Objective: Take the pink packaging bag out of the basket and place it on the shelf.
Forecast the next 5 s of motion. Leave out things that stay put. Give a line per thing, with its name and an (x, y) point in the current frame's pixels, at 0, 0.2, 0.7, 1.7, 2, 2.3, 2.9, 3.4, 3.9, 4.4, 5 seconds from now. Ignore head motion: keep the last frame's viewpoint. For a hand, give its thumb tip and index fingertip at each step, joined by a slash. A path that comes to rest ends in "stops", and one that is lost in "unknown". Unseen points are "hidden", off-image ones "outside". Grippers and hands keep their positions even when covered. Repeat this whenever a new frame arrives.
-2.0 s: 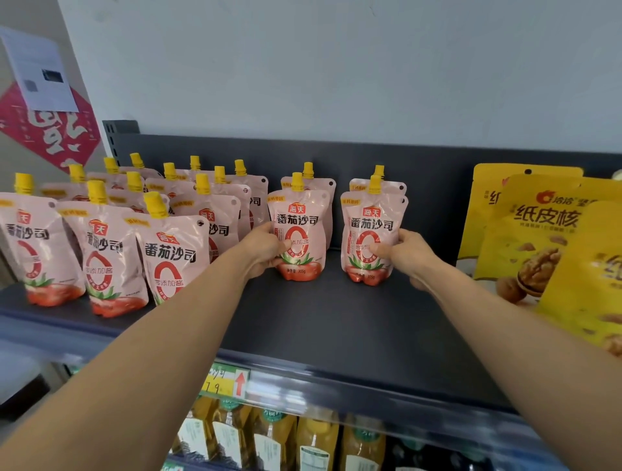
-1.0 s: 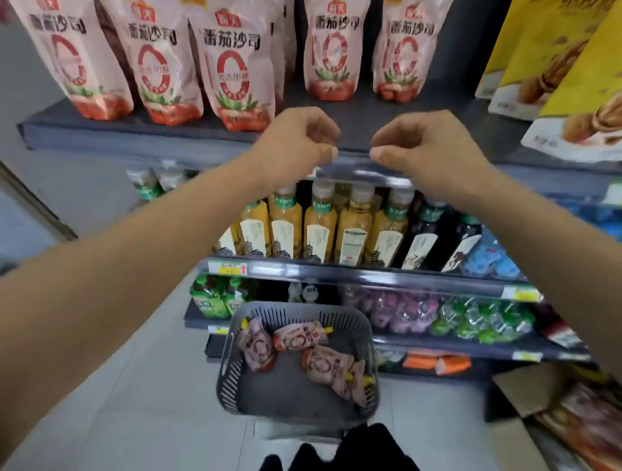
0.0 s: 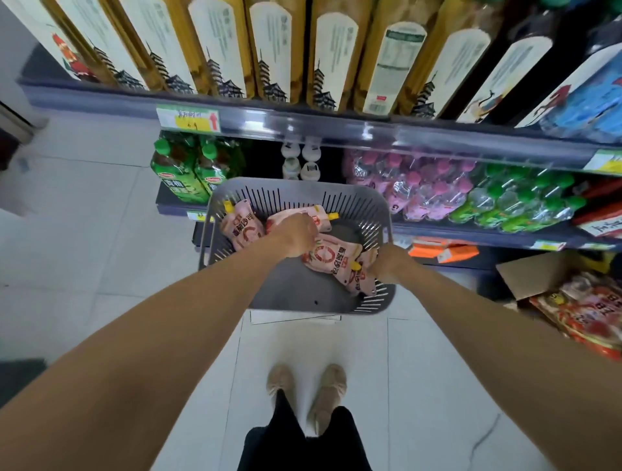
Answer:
pink ketchup pouch: (330, 255) (330, 255) (337, 262) (298, 225) (286, 188) (274, 110) hidden hidden hidden outside outside
pink ketchup pouch: (361, 275) (361, 275) (358, 278) (343, 227) (360, 203) (415, 128) hidden hidden hidden hidden outside
left hand: (311, 237)/(314, 233) (319, 248)/(325, 238) (336, 251)/(340, 247) (292, 222)/(292, 214) (272, 181)/(273, 170) (253, 101)/(263, 91) unknown
right hand: (371, 266)/(377, 275) (363, 266)/(367, 265) (361, 275)/(371, 253) (349, 230)/(350, 214) (369, 183)/(370, 182) (437, 56)/(436, 89) unknown

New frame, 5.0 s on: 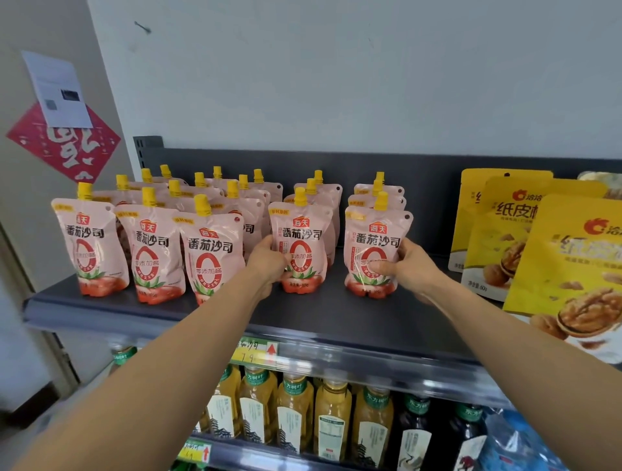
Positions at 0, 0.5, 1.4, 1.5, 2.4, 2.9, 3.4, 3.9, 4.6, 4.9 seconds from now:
pink ketchup pouch: (300, 248) (302, 248) (299, 213) stops
left hand: (288, 256)/(289, 239) (289, 257)/(288, 243) (285, 291)/(285, 268) (275, 312)/(281, 291) outside outside outside outside outside (217, 450)/(213, 448)
right hand: (368, 267)/(373, 243) (369, 268)/(380, 246) (358, 273)/(369, 249) (336, 290)/(345, 270) outside outside outside outside outside (329, 470)/outside

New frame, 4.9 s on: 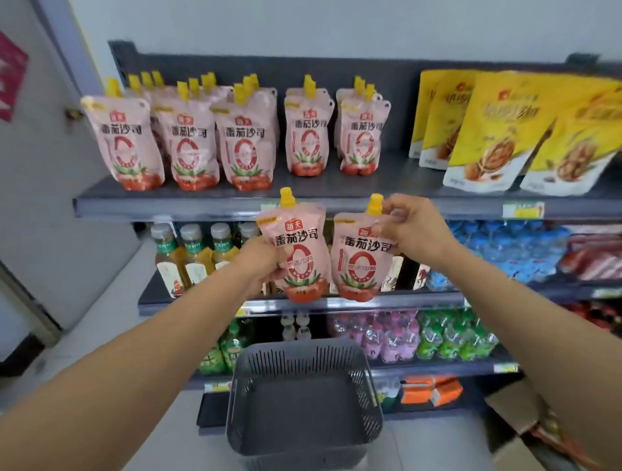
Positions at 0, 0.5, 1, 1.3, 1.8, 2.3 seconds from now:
pink ketchup pouch: (297, 253) (318, 132) stops
pink ketchup pouch: (362, 256) (403, 132) (380, 137) (374, 141) stops
left hand: (292, 251)/(293, 245) (307, 135)/(308, 129) (305, 141)/(310, 135) (302, 141)/(311, 130) (300, 141)/(302, 131) (301, 155)/(292, 142)
right hand: (373, 229)/(380, 220) (416, 92)/(424, 81) (385, 104)/(387, 97) (384, 120)/(391, 102) (377, 148)/(375, 131) (376, 148)/(377, 134)

